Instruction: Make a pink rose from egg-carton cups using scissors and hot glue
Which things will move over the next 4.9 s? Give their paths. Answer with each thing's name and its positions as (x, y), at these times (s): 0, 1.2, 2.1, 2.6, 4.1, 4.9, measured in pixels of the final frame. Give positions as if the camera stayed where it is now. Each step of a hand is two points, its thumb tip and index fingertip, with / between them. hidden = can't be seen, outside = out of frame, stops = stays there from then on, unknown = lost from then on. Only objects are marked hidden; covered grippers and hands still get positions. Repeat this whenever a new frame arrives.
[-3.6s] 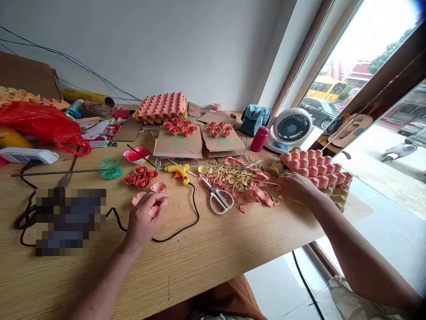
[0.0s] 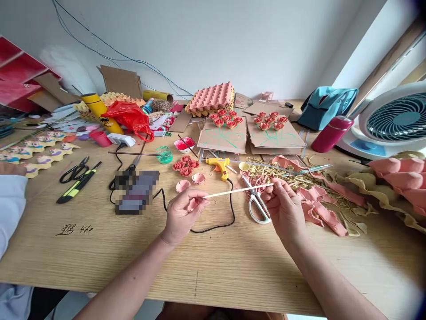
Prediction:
thin wooden stick: (240, 190) (252, 187) (268, 199) (283, 215) (279, 209) (274, 212)
pink egg-carton petal cup: (194, 204) hidden hidden hidden (224, 212) (227, 205)
left hand: (207, 202)/(206, 199) (193, 186)/(192, 190) (195, 189)/(197, 190) (194, 194)/(199, 193) (229, 202)/(223, 201) (227, 208)/(234, 202)
right hand: (275, 182)/(273, 183) (288, 180)/(283, 183) (286, 192)/(285, 183) (295, 191)/(290, 174) (258, 200)/(248, 197) (246, 205)/(240, 207)

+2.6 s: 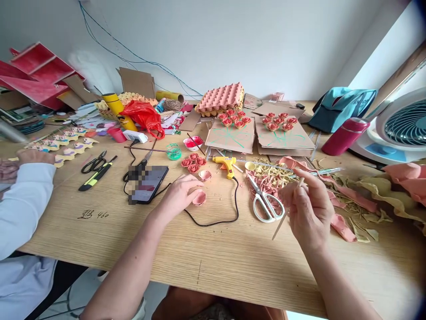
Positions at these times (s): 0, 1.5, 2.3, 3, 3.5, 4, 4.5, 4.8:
thin wooden stick: (287, 212) (283, 207) (279, 211) (279, 214) stops
pink egg-carton petal cup: hidden (229, 207) (232, 202) (235, 202) (234, 204) stops
left hand: (200, 189)/(205, 189) (234, 198)/(228, 197) (232, 205)/(238, 200) (236, 208)/(241, 193) (237, 206)/(241, 196) (233, 201)/(241, 197) (236, 203)/(238, 200) (238, 201)/(239, 201)
right hand: (299, 189)/(296, 173) (262, 197)/(253, 194) (250, 202)/(245, 204) (249, 203)/(239, 198) (247, 205)/(239, 203) (247, 205)/(238, 201) (247, 205)/(238, 204) (246, 205)/(239, 205)

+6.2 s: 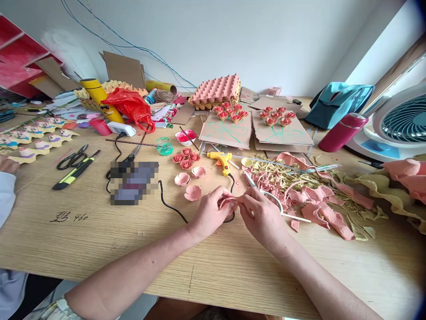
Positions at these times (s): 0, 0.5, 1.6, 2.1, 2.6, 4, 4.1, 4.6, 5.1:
pink egg-carton petal cup: (229, 206) (229, 204) (227, 198) (229, 197) (227, 195) (230, 207) (230, 208) (229, 211) (229, 212)
left hand: (234, 202)/(232, 203) (234, 200)/(231, 200) (220, 178)/(237, 186) (228, 188)/(239, 190) (223, 182)/(233, 192) (229, 209)/(238, 199) (228, 209)/(239, 199) (230, 207)/(241, 203) (233, 203)/(243, 201)
right hand: (241, 204)/(234, 205) (241, 202)/(232, 200) (242, 200)/(238, 202) (249, 195)/(240, 195) (249, 196)/(244, 198) (243, 206)/(235, 201) (242, 205)/(234, 202) (241, 206)/(233, 206) (241, 205)/(237, 208)

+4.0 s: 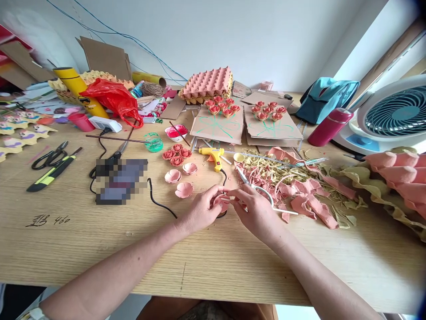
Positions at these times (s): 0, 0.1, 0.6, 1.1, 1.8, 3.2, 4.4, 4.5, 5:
left hand: (221, 205)/(230, 195) (220, 205)/(231, 195) (222, 202)/(233, 199) (224, 199)/(234, 197) (223, 199)/(234, 194) (220, 200)/(235, 194) (221, 202)/(237, 191) (221, 202)/(237, 190) (217, 200)/(227, 180)

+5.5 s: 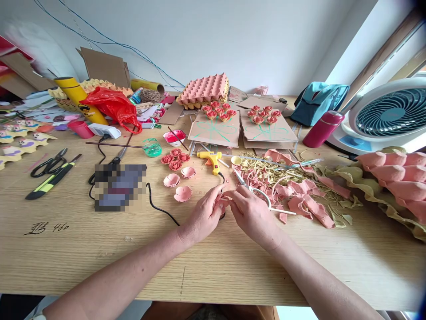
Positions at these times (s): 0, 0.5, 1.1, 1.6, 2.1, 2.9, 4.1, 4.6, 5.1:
pink egg-carton petal cup: (224, 201) (221, 205) (220, 206) (218, 207) (219, 205) stops
left hand: (220, 202)/(228, 185) (221, 200)/(227, 186) (220, 199)/(226, 187) (223, 198)/(225, 189) (220, 199)/(225, 194) (224, 198)/(224, 199) stops

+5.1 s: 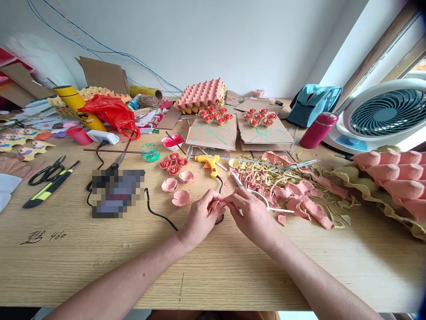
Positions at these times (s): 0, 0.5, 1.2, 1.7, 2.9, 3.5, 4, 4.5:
left hand: (224, 204)/(222, 205) (224, 202)/(220, 204) (223, 202)/(221, 199) (225, 202)/(225, 195) (220, 203)/(224, 198) (225, 202)/(222, 198) (227, 203)/(221, 199) (224, 202)/(223, 205)

